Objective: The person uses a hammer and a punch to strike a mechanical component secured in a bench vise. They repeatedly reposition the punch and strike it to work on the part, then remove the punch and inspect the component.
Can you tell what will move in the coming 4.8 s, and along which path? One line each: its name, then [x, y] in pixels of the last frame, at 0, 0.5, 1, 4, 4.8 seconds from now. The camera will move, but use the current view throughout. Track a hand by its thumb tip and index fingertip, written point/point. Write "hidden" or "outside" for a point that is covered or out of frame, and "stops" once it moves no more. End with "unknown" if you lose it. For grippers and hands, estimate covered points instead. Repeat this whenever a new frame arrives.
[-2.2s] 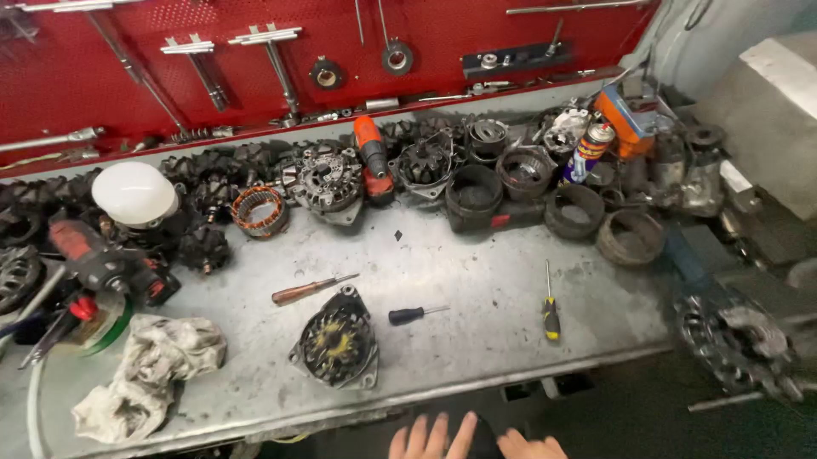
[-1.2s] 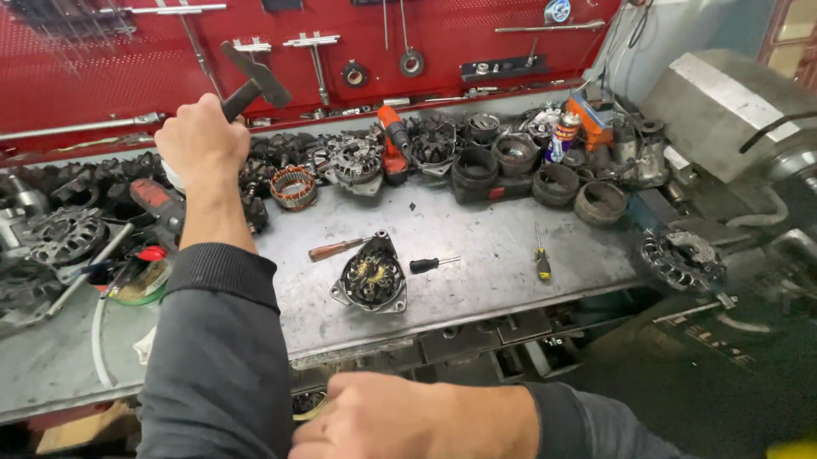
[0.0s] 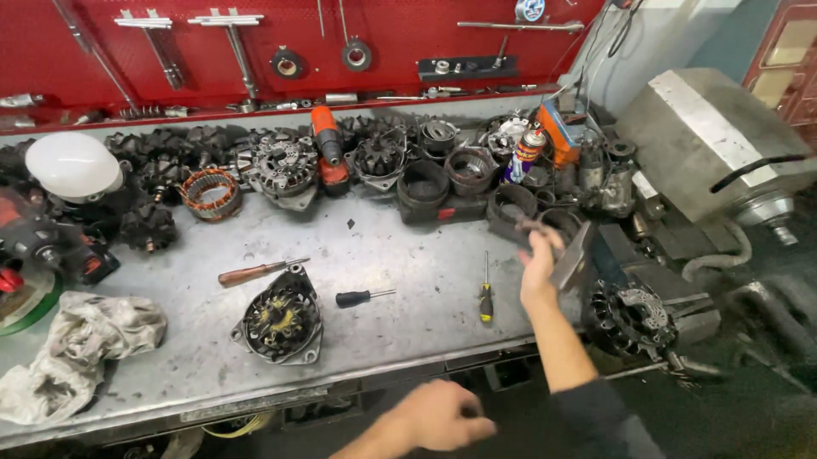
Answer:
hammer with dark handle: [559, 249] [671, 116] [637, 282] [545, 357] outside
long screwdriver with reddish-brown handle: [262, 270] [262, 270] [262, 270] [431, 356] [645, 424]
right hand: [535, 237]/[529, 227] [687, 110]/[680, 99] [704, 290]/[683, 296] [552, 377]/[553, 367] outside

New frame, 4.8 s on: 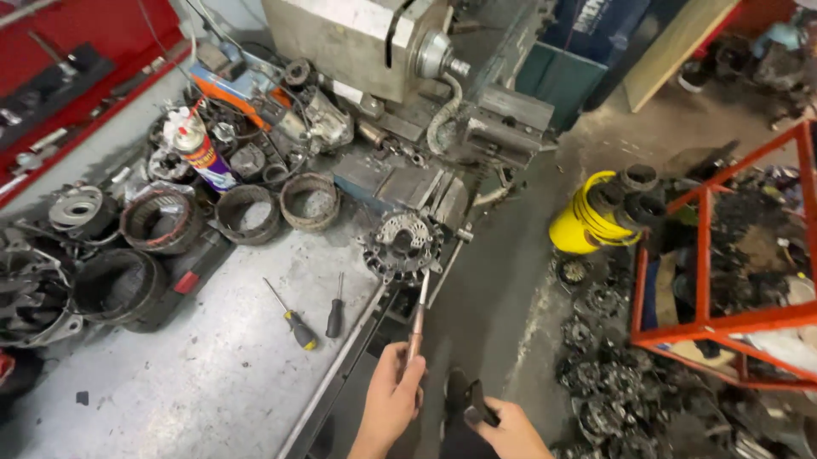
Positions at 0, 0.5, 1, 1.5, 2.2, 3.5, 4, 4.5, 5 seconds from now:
hammer with dark handle: [480, 408] [512, 337] [502, 344] [506, 305] [541, 273] [539, 248] [559, 225] [543, 236] [541, 238]
long screwdriver with reddish-brown handle: [416, 334] [441, 298] [448, 289] [437, 291] [444, 286] stops
short black-handled screwdriver (punch): [336, 310] [336, 310] [336, 310] [336, 310] [336, 310] [332, 289] [342, 202] [414, 182] [426, 193]
left hand: [418, 362]/[419, 355] [443, 337]/[430, 330] [457, 329]/[444, 302] [451, 330]/[434, 298] [460, 338]/[453, 335] [327, 307]/[315, 311] [348, 224]/[325, 205] [412, 190]/[419, 179] [420, 181]/[434, 191]
right hand: [473, 422]/[472, 417] [508, 349]/[507, 349] [499, 358]/[497, 359] [500, 316]/[496, 318] [527, 279]/[520, 280] [527, 249]/[515, 241] [541, 230]/[533, 220] [540, 232]/[531, 236] [538, 232]/[524, 239]

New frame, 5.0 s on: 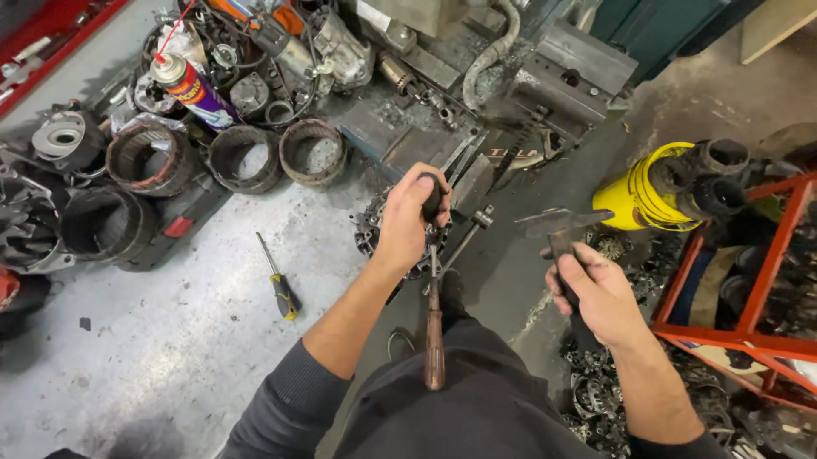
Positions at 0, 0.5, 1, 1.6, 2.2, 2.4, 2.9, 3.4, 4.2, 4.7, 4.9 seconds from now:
hammer with dark handle: [568, 259] [562, 263] [560, 262] [571, 244] [554, 207] [545, 206] [585, 185] [588, 211] [591, 195] [525, 219] [597, 190]
short black-handled screwdriver (punch): [430, 201] [434, 207] [440, 213] [462, 214] [458, 210] [458, 209] [453, 201] [448, 218] [455, 223] stops
left hand: [428, 178]/[445, 190] [434, 187]/[450, 202] [448, 179]/[451, 217] [501, 222]/[463, 243] [488, 228]/[455, 235] [488, 227]/[455, 234] [486, 224]/[454, 235] [480, 242]/[453, 249] [482, 242]/[455, 249] [487, 241]/[470, 240] [482, 239]/[458, 247]
right hand: [565, 252]/[547, 254] [563, 256]/[544, 256] [559, 257]/[540, 257] [561, 261]/[552, 234] [560, 219]/[536, 189] [552, 216]/[529, 192] [589, 220]/[574, 212] [566, 240]/[613, 259] [540, 218]/[528, 190] [533, 252]/[561, 274] [552, 220]/[559, 232]

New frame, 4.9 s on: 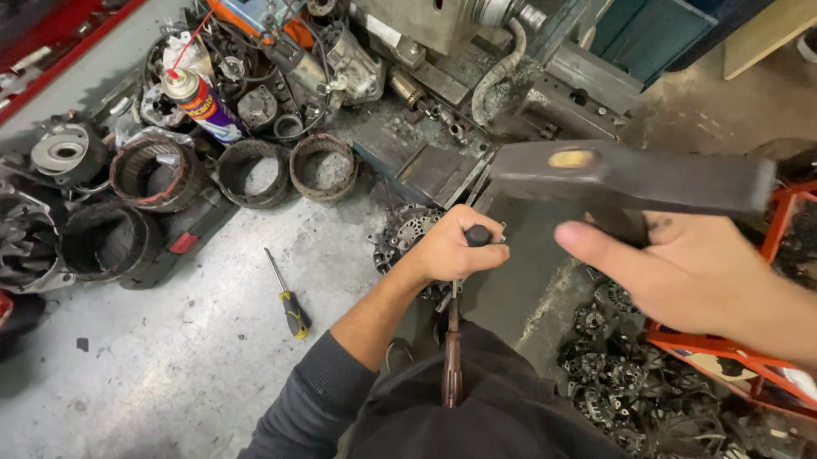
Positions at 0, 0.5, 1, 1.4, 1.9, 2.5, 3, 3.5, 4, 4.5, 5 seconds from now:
hammer with dark handle: [623, 210] [543, 253] [654, 229] [644, 249] [630, 262] [627, 274] [639, 294] [623, 302] [612, 315] stops
short black-handled screwdriver (punch): [476, 238] [479, 237] [472, 243] [469, 238] [475, 231] [437, 204] [479, 247] [482, 263] [460, 245] [464, 245] [467, 241]
left hand: [500, 254]/[475, 263] [502, 258]/[488, 264] [484, 221]/[473, 249] [485, 226]/[461, 238] [484, 214]/[493, 227] [455, 191]/[453, 195] [488, 222]/[477, 257] [507, 249]/[473, 264] [470, 224]/[465, 251] [491, 262]/[462, 255] [492, 225]/[476, 253]
right hand: [577, 239]/[582, 250] [545, 278]/[576, 300] [630, 265]/[646, 298] [623, 281]/[647, 312] [614, 295]/[622, 311] [611, 308]/[614, 316] [626, 324]/[624, 332] [613, 333]/[618, 344] [596, 337]/[604, 352] stops

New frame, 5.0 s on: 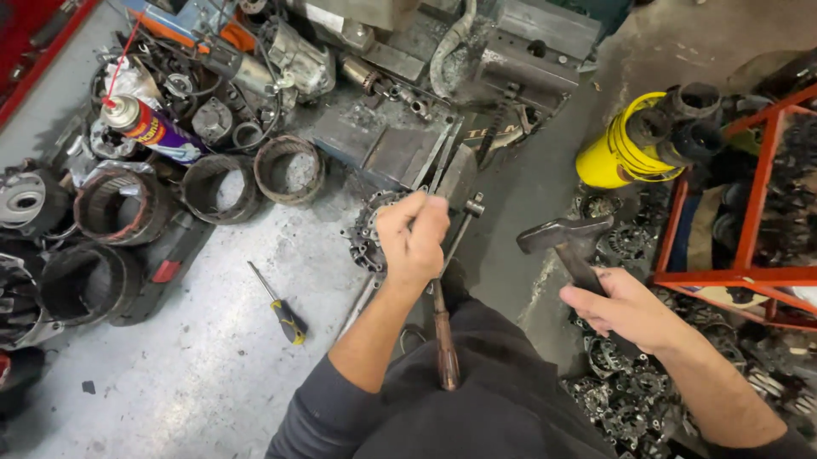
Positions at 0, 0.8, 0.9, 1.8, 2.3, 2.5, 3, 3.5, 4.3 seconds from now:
hammer with dark handle: [581, 270] [579, 287] [572, 295] [540, 277] [497, 274] [486, 252] [470, 222] [465, 217] [459, 197]
long screwdriver with reddish-brown handle: [442, 324] [442, 324] [442, 324] [442, 324] [452, 339] [455, 323] [467, 299] [473, 297] [478, 274]
short black-handled screwdriver (punch): [414, 227] [401, 218] [409, 227] [379, 266] hidden hidden hidden hidden hidden
left hand: [436, 206]/[425, 238] [409, 211]/[417, 217] [439, 212]/[431, 235] [422, 256]/[390, 297] [459, 366]/[441, 379] [468, 351]/[457, 363] [490, 320]/[487, 330] [494, 312]/[490, 322] [503, 284]/[501, 297]
right hand: [570, 295]/[588, 309] [569, 312]/[583, 327] [560, 318]/[576, 330] [525, 288]/[544, 307] [472, 301]/[472, 292] [448, 288]/[471, 281] [441, 267]/[464, 257] [441, 263]/[462, 253] [444, 246]/[461, 232]

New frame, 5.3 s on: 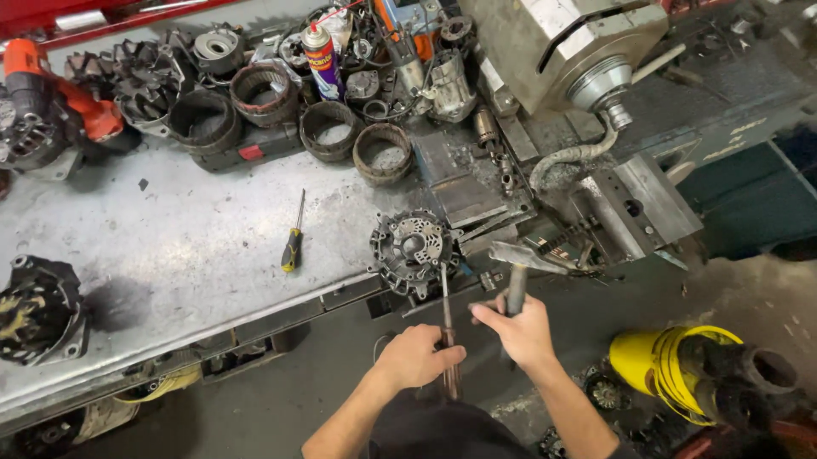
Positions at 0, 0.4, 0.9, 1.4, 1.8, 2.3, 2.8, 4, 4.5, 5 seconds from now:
hammer with dark handle: [517, 288] [536, 307] [532, 309] [527, 331] [534, 322] [545, 289] [539, 264] [550, 256] [548, 256] [558, 235]
short black-handled screwdriver (punch): hidden hidden hidden hidden hidden [377, 250] [430, 227] [433, 215] [449, 225] [462, 213]
left hand: [457, 355]/[439, 358] [455, 352]/[437, 355] [452, 354]/[444, 355] [457, 349]/[442, 354] [459, 360]/[436, 361] [410, 249]/[394, 262] [441, 186]/[433, 231] [414, 182]/[446, 210] [453, 189]/[458, 215] [490, 210]/[473, 231]
right hand: [478, 313]/[502, 317] [497, 328]/[522, 331] [504, 341]/[526, 341] [494, 356]/[515, 358] [502, 349]/[522, 348] [522, 304]/[518, 315] [515, 274]/[507, 290] [525, 269]/[524, 285] [524, 271]/[524, 286] [540, 244]/[526, 260]

